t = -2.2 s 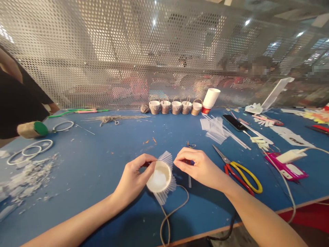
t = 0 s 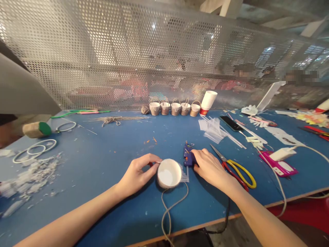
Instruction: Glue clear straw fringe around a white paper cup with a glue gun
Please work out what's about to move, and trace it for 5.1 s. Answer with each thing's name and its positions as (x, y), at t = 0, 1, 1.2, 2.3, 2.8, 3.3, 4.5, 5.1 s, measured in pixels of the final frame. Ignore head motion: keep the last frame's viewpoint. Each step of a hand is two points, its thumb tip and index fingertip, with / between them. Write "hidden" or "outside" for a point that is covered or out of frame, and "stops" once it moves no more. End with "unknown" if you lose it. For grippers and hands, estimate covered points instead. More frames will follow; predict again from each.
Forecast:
blue hot glue gun: (189, 158) (190, 189) (183, 188) (178, 184) (177, 186) (176, 188) (190, 162) hidden
right hand: (200, 164)/(192, 158) (189, 194)/(185, 189) (185, 188)/(180, 186) (186, 180)/(184, 187) (185, 183)/(184, 188) (186, 185)/(184, 190) (198, 167)/(193, 163) (164, 164)/(162, 163)

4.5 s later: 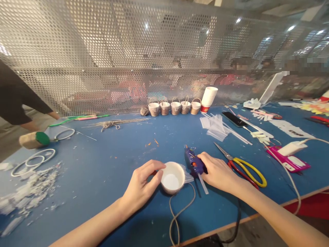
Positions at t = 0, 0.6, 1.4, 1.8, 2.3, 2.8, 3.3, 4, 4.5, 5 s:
blue hot glue gun: (194, 163) hidden hidden hidden (193, 167) (193, 167) (193, 167) (196, 165) (207, 198) (189, 196)
left hand: (160, 171)/(166, 171) (162, 173)/(168, 173) (164, 175)/(166, 166) (163, 173)/(166, 169) (163, 173)/(168, 169) (158, 171)/(160, 175) (161, 173)/(161, 182) (165, 173)/(165, 173) (167, 169)/(169, 170) (168, 169)/(168, 172)
right hand: (203, 168)/(197, 164) (168, 168)/(166, 167) (169, 168)/(168, 167) (174, 165)/(170, 165) (186, 159)/(180, 158) (208, 160)/(206, 167) (208, 157)/(206, 162) (209, 171)/(201, 163) (212, 196)/(205, 194) (210, 193)/(196, 198)

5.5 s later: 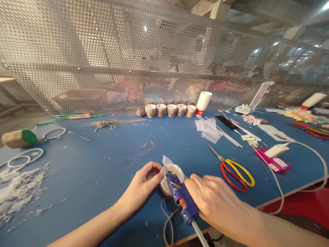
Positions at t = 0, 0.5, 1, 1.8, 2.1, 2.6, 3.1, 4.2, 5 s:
blue hot glue gun: (182, 197) (181, 197) (182, 198) (192, 163) (191, 165) (210, 171) stops
left hand: (165, 171)/(164, 174) (165, 171)/(164, 173) (165, 172)/(164, 174) (160, 163)/(165, 157) (162, 164)/(166, 165) (160, 172)/(167, 169) (160, 176)/(167, 173) stops
right hand: (203, 192)/(192, 200) (203, 194)/(191, 201) (197, 193)/(192, 201) (204, 168)/(195, 163) (204, 169)/(194, 163) (174, 165)/(172, 170) (176, 166)/(173, 171) (167, 169)/(168, 171) (167, 169)/(167, 172)

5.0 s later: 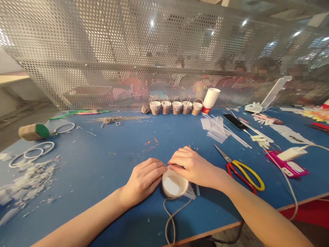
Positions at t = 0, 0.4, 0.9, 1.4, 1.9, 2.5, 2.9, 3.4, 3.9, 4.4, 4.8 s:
left hand: (163, 174)/(170, 171) (162, 175)/(170, 170) (161, 175)/(170, 173) (163, 171)/(164, 173) (163, 170)/(164, 171) (163, 171)/(165, 172) (165, 170)/(166, 171) (156, 167)/(157, 171) (162, 171)/(158, 171) (164, 168)/(169, 168) (164, 167)/(169, 171)
right hand: (171, 167)/(170, 170) (178, 162)/(171, 164) (169, 167)/(170, 169) (170, 166)/(170, 169) (181, 168)/(173, 172) (179, 177)/(180, 175) (178, 175)/(174, 172) (184, 159)/(179, 164) (197, 163)/(191, 167) (184, 196)/(177, 197) (184, 192)/(177, 197)

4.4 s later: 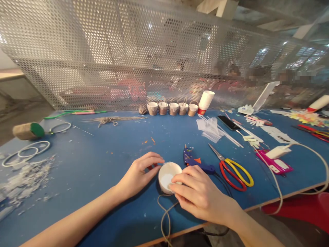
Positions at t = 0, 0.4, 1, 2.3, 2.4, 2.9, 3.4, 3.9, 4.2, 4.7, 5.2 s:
blue hot glue gun: (192, 161) (192, 161) (192, 161) (202, 166) (201, 173) (190, 186) (188, 194) (183, 193) (183, 194) stops
right hand: (179, 191)/(173, 193) (179, 187)/(173, 192) (183, 188)/(175, 184) (197, 173)/(198, 174) (198, 179)/(199, 179) (196, 195)/(190, 187) (193, 193)/(187, 193) (194, 191)/(189, 190) (194, 191)/(188, 191) (197, 187)/(189, 192) (198, 185)/(192, 194)

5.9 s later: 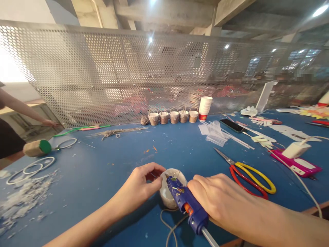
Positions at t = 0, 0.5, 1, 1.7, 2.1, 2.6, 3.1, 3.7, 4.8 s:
white paper cup with clear fringe and twine: (173, 188) (173, 190) (175, 192) (167, 197) (174, 200) (175, 199) (176, 200) (179, 200) (166, 177)
blue hot glue gun: (187, 203) (189, 206) (213, 185) (214, 188) (217, 167) (196, 171) hidden hidden hidden
left hand: (164, 178)/(169, 178) (164, 178)/(169, 178) (169, 174)/(167, 180) (164, 179)/(166, 183) (168, 180)/(170, 175) (154, 217)/(158, 193) (164, 213)/(162, 205) (162, 212)/(164, 204) (165, 162)/(161, 165)
right hand: (208, 193)/(201, 203) (208, 198)/(201, 205) (217, 191)/(209, 189) (218, 194)/(208, 188) (213, 173)/(214, 172) (205, 179)/(200, 172) (169, 182)/(172, 184) (179, 187)/(176, 179) (167, 163)/(167, 165)

